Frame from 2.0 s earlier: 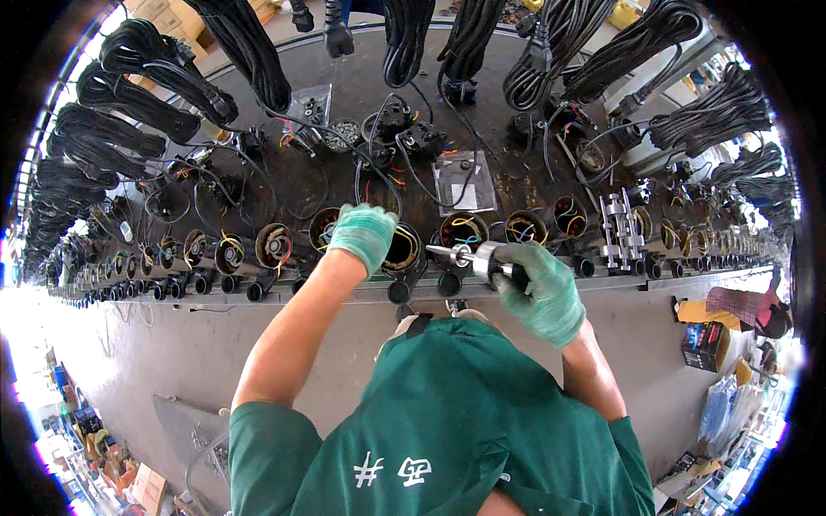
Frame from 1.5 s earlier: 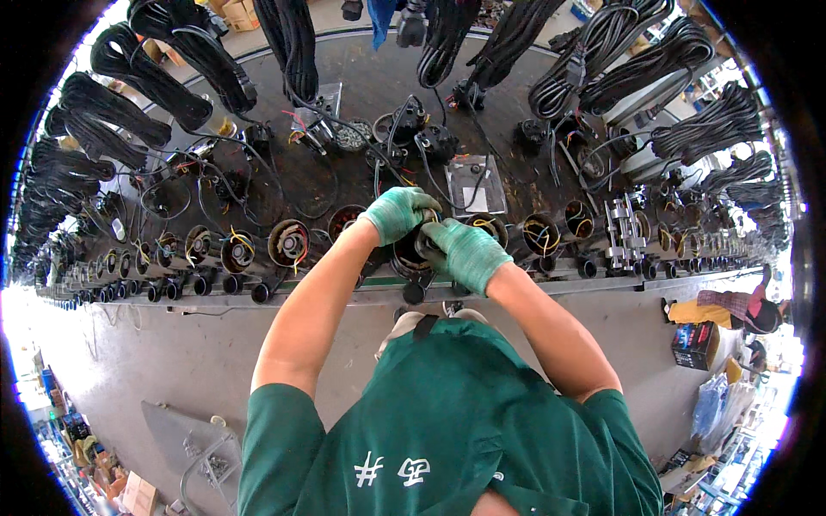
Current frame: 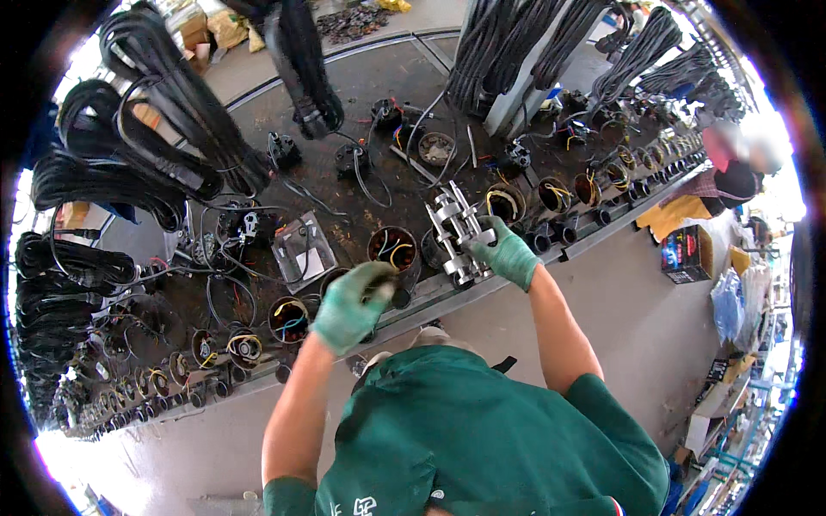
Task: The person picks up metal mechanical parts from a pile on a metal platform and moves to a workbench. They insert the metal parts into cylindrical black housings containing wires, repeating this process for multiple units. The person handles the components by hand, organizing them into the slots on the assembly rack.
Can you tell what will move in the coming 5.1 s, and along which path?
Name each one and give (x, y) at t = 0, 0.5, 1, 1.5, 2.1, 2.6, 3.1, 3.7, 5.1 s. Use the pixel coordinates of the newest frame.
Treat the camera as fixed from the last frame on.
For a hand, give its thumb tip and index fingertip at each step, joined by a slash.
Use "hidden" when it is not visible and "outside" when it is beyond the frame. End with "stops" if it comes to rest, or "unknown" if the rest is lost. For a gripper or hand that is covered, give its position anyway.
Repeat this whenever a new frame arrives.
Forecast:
bunch of metal rotors: (457, 233) (502, 233) (506, 250) (526, 192) (504, 192) (526, 182) (529, 184) (520, 204) (520, 204)
metal rotor with shaft: hidden hidden hidden (472, 248) (351, 326) (326, 348) (320, 359) (357, 346) (294, 316)
left hand: (389, 289)/(390, 270) (485, 273)/(502, 235) (494, 293)/(504, 253) (488, 267)/(462, 241) (360, 343)/(347, 320) (334, 364)/(330, 343) (324, 372)/(326, 358) (378, 369)/(348, 334) (331, 341)/(323, 329)
right hand: (466, 246)/(474, 227) (514, 252)/(499, 221) (532, 254)/(492, 233) (526, 242)/(531, 201) (507, 230)/(514, 192) (530, 215)/(539, 185) (529, 214)/(540, 186) (414, 297)/(404, 280) (294, 318)/(298, 307)

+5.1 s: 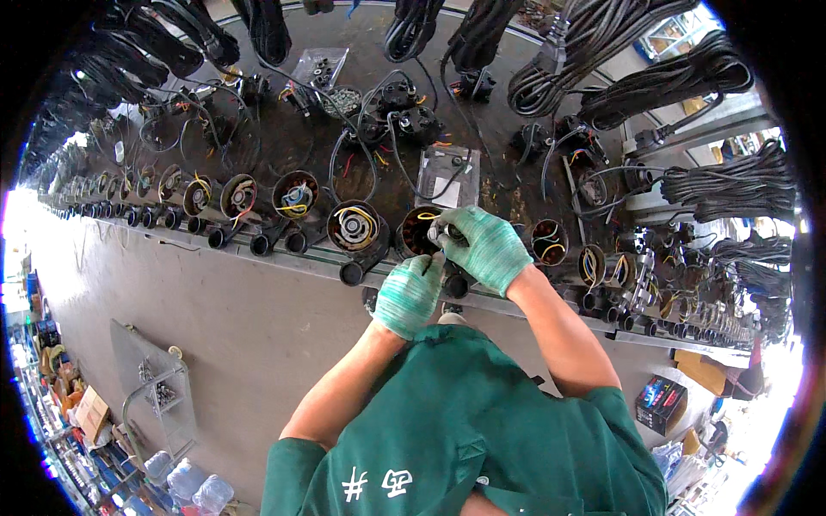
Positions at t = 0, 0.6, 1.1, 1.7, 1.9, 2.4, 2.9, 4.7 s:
bunch of metal rotors: (639, 284) (639, 284) (639, 284) (629, 276) (630, 276) (636, 290) (590, 309) (670, 297)
left hand: (438, 277)/(440, 262) (438, 280)/(440, 269) (433, 278)/(434, 263) (419, 258)/(414, 221) (421, 272)/(421, 241) (593, 313)/(574, 256) (601, 277)/(583, 270) (578, 345)/(587, 290)
right hand: (442, 236)/(447, 227) (425, 231)/(431, 217) (445, 254)/(447, 236) (634, 294)/(618, 292) (638, 289)/(623, 283) (631, 325)/(646, 288) (548, 338)/(587, 280) (647, 307)/(655, 291)

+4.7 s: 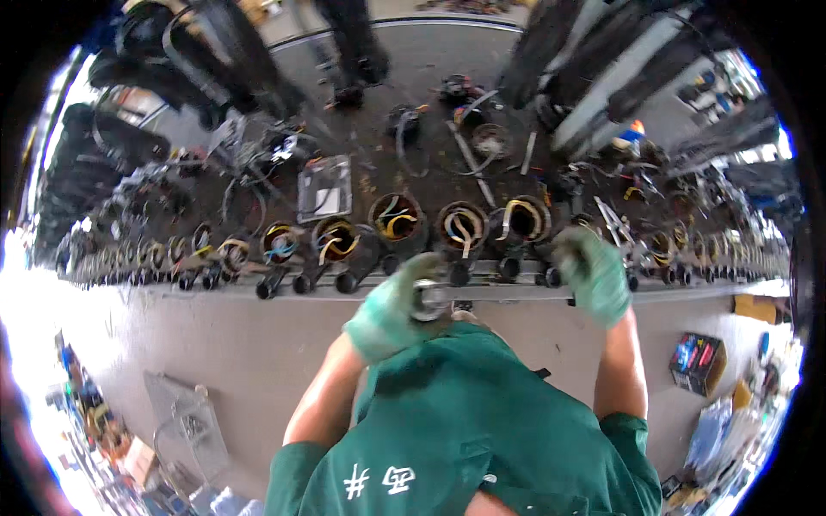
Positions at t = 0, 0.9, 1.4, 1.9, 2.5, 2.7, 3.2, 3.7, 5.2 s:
bunch of metal rotors: (617, 232) (617, 232) (617, 232) (617, 232) (617, 232) (620, 233) (622, 226) (502, 308) (502, 204)
metal rotor with shaft: (430, 299) (409, 273) (358, 228) (353, 238) (330, 240) stops
left hand: (436, 322)/(422, 255) (344, 268)/(349, 248) (320, 242)/(328, 235) (322, 240)/(328, 229) (309, 240)/(313, 230) (316, 245)/(315, 219) (346, 263)/(338, 234) (489, 335)/(510, 281) (408, 311)/(398, 267)
right hand: (559, 254)/(568, 231) (417, 284)/(411, 260) (343, 235)/(348, 219) (342, 244)/(343, 228) (547, 230)/(560, 211) (619, 245)/(637, 230) (614, 248)/(636, 220) (506, 297)/(479, 261) (452, 293)/(456, 256)

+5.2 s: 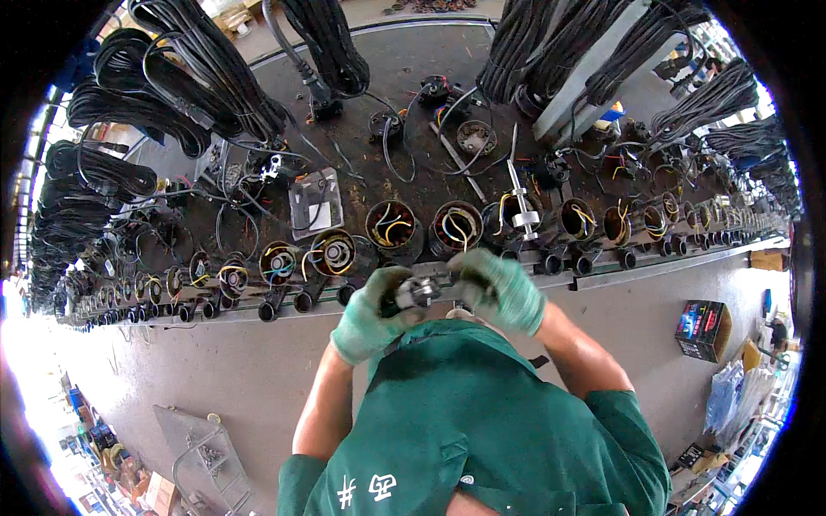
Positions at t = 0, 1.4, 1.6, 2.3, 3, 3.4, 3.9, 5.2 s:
bunch of metal rotors: (521, 209) (521, 209) (521, 209) (521, 209) (540, 211) (518, 229) (460, 221) (466, 216)
metal rotor with shaft: (416, 292) (396, 216) (394, 221) stops
left hand: (422, 316)/(406, 273) (379, 245)/(378, 236) (382, 244)/(380, 236) (377, 245)/(376, 236) (446, 252)/(465, 219) (435, 215)/(439, 208) (433, 206)/(439, 198) (355, 371)/(338, 362)
right hand: (463, 293)/(463, 256) (392, 220)/(398, 209) (392, 225)/(396, 215) (462, 217)/(473, 191) (541, 219)/(548, 215) (529, 230)/(529, 216) (458, 225)/(463, 216) (413, 308)/(407, 300)

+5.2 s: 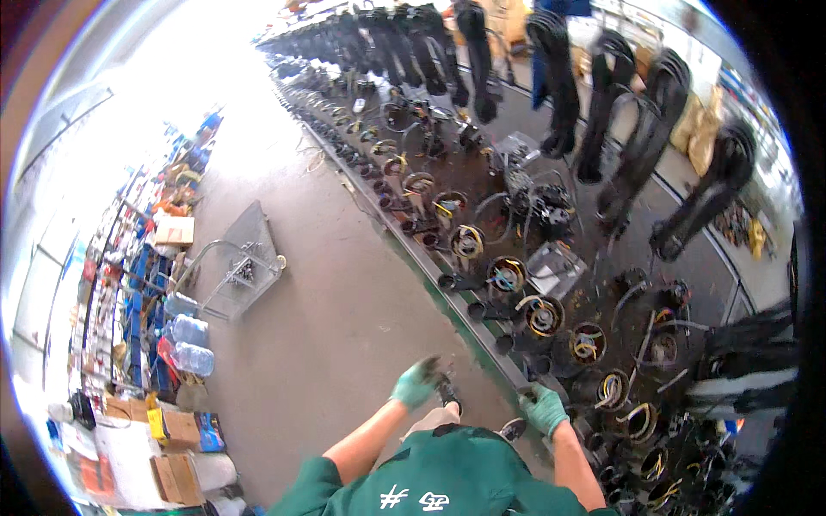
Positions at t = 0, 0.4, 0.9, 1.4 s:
left hand: (437, 382)/(435, 363) (360, 459)/(358, 461) (301, 342)/(301, 339) (225, 304)/(222, 302)
right hand: (521, 398)/(522, 389) (487, 360)/(486, 354) (435, 302)/(439, 299) (372, 277)/(378, 279)

